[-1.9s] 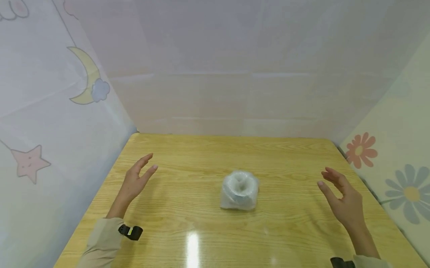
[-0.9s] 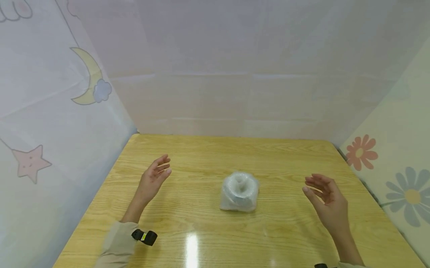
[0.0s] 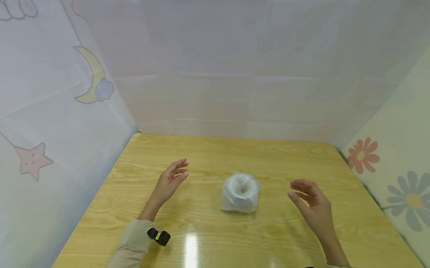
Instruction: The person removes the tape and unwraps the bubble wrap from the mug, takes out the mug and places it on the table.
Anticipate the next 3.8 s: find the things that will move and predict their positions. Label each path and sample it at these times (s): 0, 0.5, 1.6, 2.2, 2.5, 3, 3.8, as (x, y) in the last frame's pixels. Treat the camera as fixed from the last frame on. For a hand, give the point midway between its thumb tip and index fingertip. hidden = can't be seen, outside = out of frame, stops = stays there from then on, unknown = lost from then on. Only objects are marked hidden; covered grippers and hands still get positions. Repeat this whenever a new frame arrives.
left hand: (191, 167) (197, 171) (210, 176) (219, 180) (224, 182) (231, 185) (234, 185)
right hand: (298, 190) (291, 192) (278, 201) (272, 206) (268, 209) (264, 211) (262, 212)

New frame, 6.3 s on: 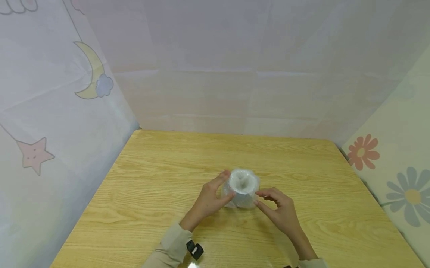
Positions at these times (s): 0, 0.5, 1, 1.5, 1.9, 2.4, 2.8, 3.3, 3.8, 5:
right hand: (262, 202) (263, 191) (258, 190) stops

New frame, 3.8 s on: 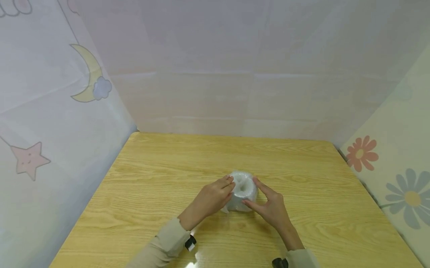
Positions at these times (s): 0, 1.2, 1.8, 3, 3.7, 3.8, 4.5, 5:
left hand: (237, 191) (236, 187) (236, 194) (235, 189) (241, 188) (241, 189) (242, 188) (238, 182)

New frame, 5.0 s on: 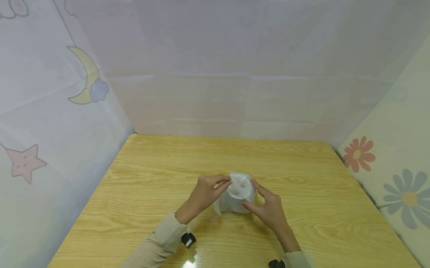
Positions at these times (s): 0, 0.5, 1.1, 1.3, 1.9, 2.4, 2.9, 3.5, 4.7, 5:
bubble wrap sheet: (236, 194) (235, 194) (233, 194) stops
left hand: (236, 184) (231, 179) (222, 173) (219, 172) (212, 171) (204, 169) (211, 165) (235, 180) (228, 181) (227, 179)

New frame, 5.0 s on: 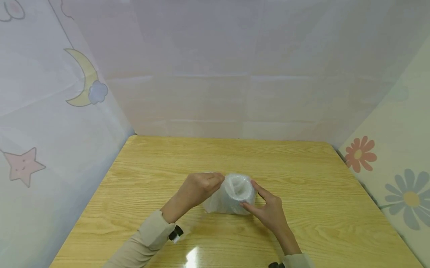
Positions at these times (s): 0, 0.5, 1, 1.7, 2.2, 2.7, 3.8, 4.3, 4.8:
bubble wrap sheet: (230, 196) (228, 195) (226, 194) stops
left hand: (227, 181) (221, 175) (214, 168) (202, 164) (197, 163) (198, 163) (214, 174) (219, 182) (220, 182)
right hand: (252, 195) (252, 195) (252, 195) (252, 195) (252, 195) (253, 195) (260, 177) (255, 178) (253, 177)

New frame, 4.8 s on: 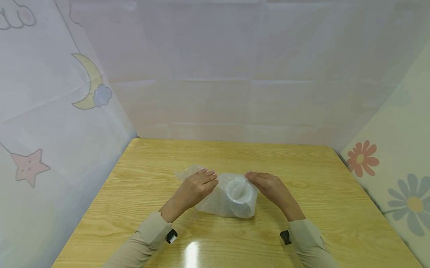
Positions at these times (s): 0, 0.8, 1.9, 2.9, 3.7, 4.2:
bubble wrap sheet: (224, 196) (224, 195) (224, 194) (222, 189) (221, 184) (221, 183)
left hand: (220, 184) (218, 182) (214, 182) (214, 168) (212, 164) (210, 169)
right hand: (253, 180) (254, 179) (253, 180) (250, 174) (249, 170) (249, 169)

